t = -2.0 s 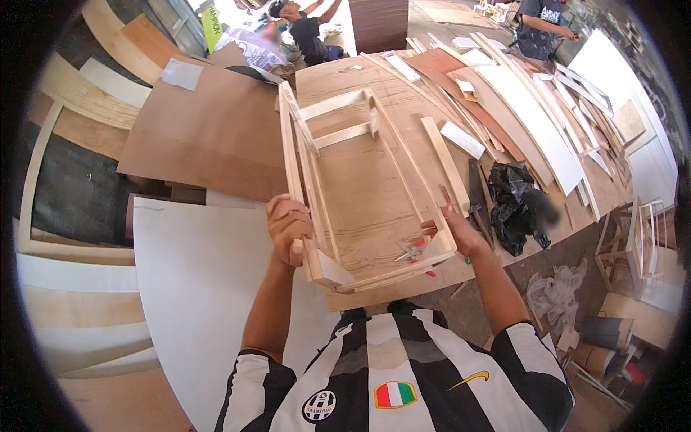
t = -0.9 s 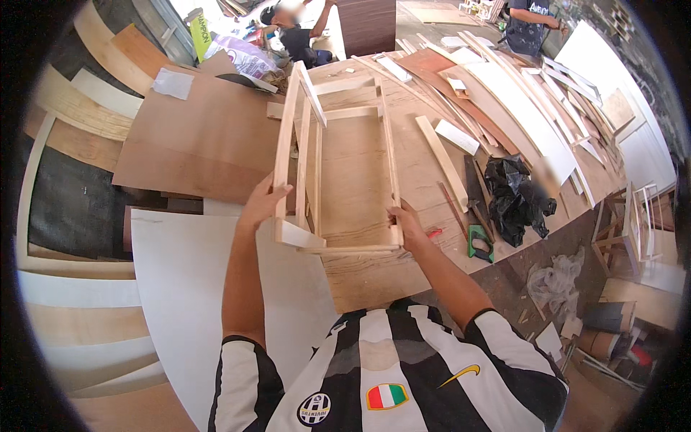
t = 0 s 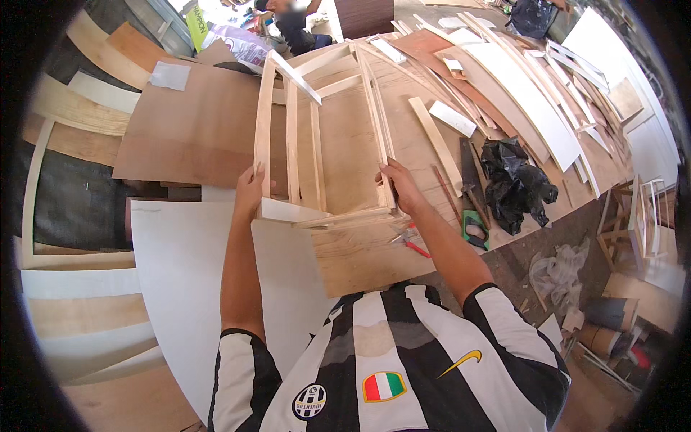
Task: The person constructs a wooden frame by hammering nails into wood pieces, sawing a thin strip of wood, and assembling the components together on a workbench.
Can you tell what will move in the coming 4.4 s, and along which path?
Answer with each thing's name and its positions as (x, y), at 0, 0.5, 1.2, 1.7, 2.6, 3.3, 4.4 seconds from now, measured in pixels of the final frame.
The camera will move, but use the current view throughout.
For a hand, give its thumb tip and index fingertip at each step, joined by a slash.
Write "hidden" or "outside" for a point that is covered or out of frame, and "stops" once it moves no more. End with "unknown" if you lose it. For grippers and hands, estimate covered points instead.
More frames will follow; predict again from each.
light wooden frame: (326, 140) (336, 137) (342, 135) (346, 133) (344, 143) (342, 142) (326, 119)
left hand: (263, 165)/(267, 168) (269, 154)/(273, 152) (257, 129)/(273, 120) (268, 130)/(279, 119) (280, 178)/(282, 165) (291, 124)/(294, 129) (268, 173)/(269, 163)
right hand: (382, 164)/(376, 163) (395, 150)/(390, 156) (408, 133)/(398, 139) (410, 133)/(398, 138) (398, 174)/(391, 175) (382, 143)/(384, 148) (380, 146)/(390, 134)

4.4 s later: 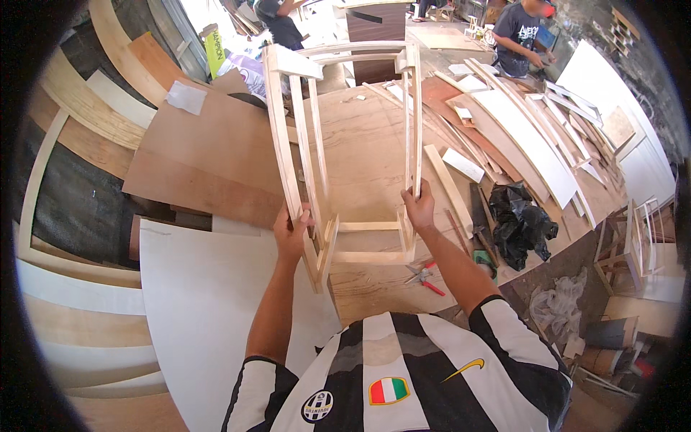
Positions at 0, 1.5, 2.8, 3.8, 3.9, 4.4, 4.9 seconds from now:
light wooden frame: (351, 162) (341, 195) (379, 149) (377, 159) stops
left hand: (302, 212)/(302, 202) (268, 259)/(268, 246) (290, 143)/(286, 151) (354, 250)/(357, 243) (359, 253)/(359, 245) (396, 281)/(393, 286) (452, 254)/(444, 256)
right hand: (403, 192)/(412, 180) (408, 141)/(416, 123) (447, 176)/(475, 159) (457, 260)/(471, 244) (465, 263)/(480, 247) (476, 270)/(489, 256) (476, 226)/(476, 212)

